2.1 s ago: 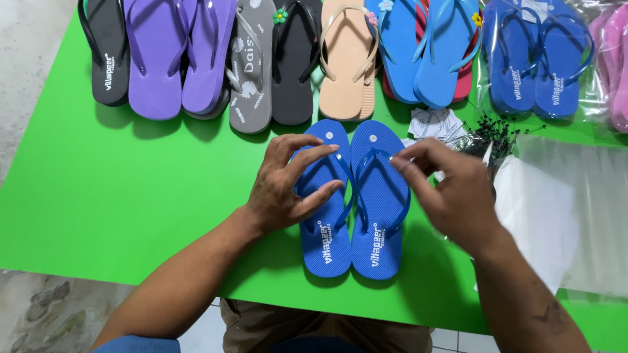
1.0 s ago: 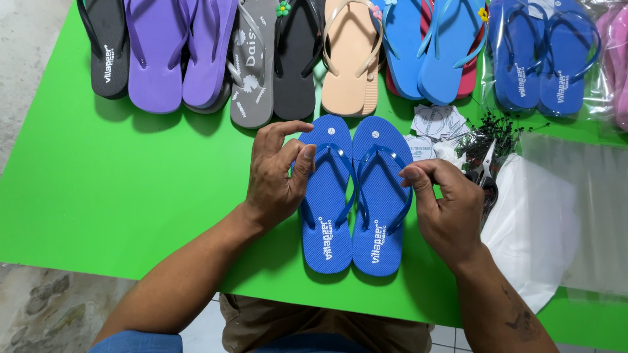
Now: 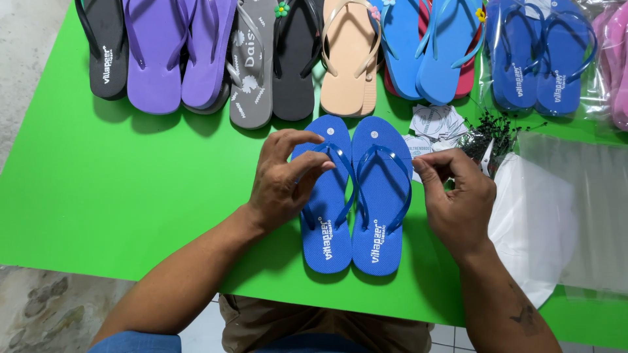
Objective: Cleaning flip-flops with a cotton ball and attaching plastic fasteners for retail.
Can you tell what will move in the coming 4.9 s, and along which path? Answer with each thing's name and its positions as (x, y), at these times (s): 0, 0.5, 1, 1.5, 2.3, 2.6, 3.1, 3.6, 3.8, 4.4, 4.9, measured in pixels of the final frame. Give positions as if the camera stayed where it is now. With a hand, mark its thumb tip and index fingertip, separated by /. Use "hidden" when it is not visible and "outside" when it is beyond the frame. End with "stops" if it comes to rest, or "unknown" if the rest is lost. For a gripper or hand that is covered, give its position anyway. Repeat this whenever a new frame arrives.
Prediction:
thin black plastic fastener: (373, 160) (376, 157) (353, 164) (362, 187) (354, 180) (355, 172) (359, 170) (362, 178) stops
left hand: (329, 163)/(327, 165) (336, 168)/(335, 163) (337, 169)/(340, 164) (352, 188)/(354, 181) (344, 181)/(342, 173) (331, 167)/(327, 166) (334, 168)/(330, 167) (352, 176)/(352, 172) stops
right hand: (418, 157)/(420, 162) (420, 153)/(423, 154) (400, 168)/(430, 136) (372, 192)/(371, 190) (364, 182)/(367, 180) (380, 172)/(381, 171) (385, 172)/(396, 175) (372, 176)/(377, 172) (374, 174)/(373, 169) (369, 177)/(372, 174) (369, 179)/(370, 174)

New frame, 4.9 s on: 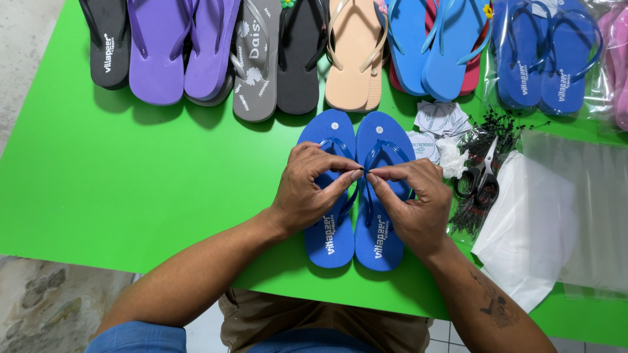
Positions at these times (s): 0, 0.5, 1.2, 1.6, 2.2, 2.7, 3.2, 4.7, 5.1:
right hand: (373, 174)/(374, 169) (373, 174)/(375, 170) (369, 174)/(370, 172) (365, 174)/(365, 174) (363, 172)/(364, 173) (363, 174)/(362, 172) (363, 175)/(362, 173) (370, 172)/(371, 172) (366, 173)/(368, 174)

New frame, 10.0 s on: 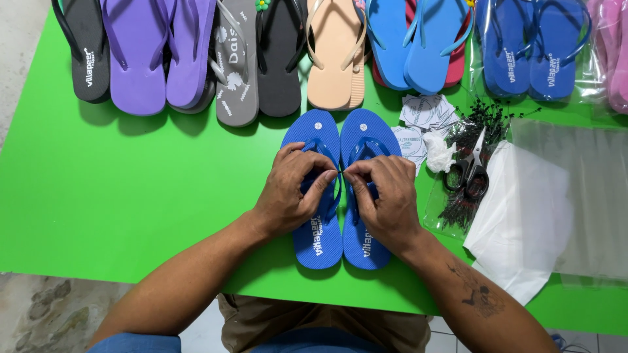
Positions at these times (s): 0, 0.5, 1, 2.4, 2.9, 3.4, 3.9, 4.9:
blue flip-flop: (314, 189) (314, 189) (314, 189) (314, 189) (314, 189) (314, 189) (317, 198) (300, 51)
blue flip-flop: (369, 189) (369, 189) (369, 189) (369, 189) (369, 189) (369, 189) (372, 207) (363, 45)
thin black plastic fastener: (341, 173) (340, 174) (339, 174) (337, 184) (340, 186) (340, 180) (350, 181) hidden
left hand: (335, 171)/(334, 169) (337, 176)/(337, 174) (335, 176)/(337, 173) (337, 182)/(337, 182) (339, 182)/(338, 182) (333, 173)/(330, 171) (349, 191)/(330, 199) (348, 37)/(325, 55)
right hand: (347, 171)/(350, 173) (345, 171)/(346, 173) (343, 177)/(341, 167) (339, 183)/(340, 187) (340, 188)/(347, 192) (347, 184)/(350, 171) (363, 168)/(370, 176) (398, 186)/(400, 160)

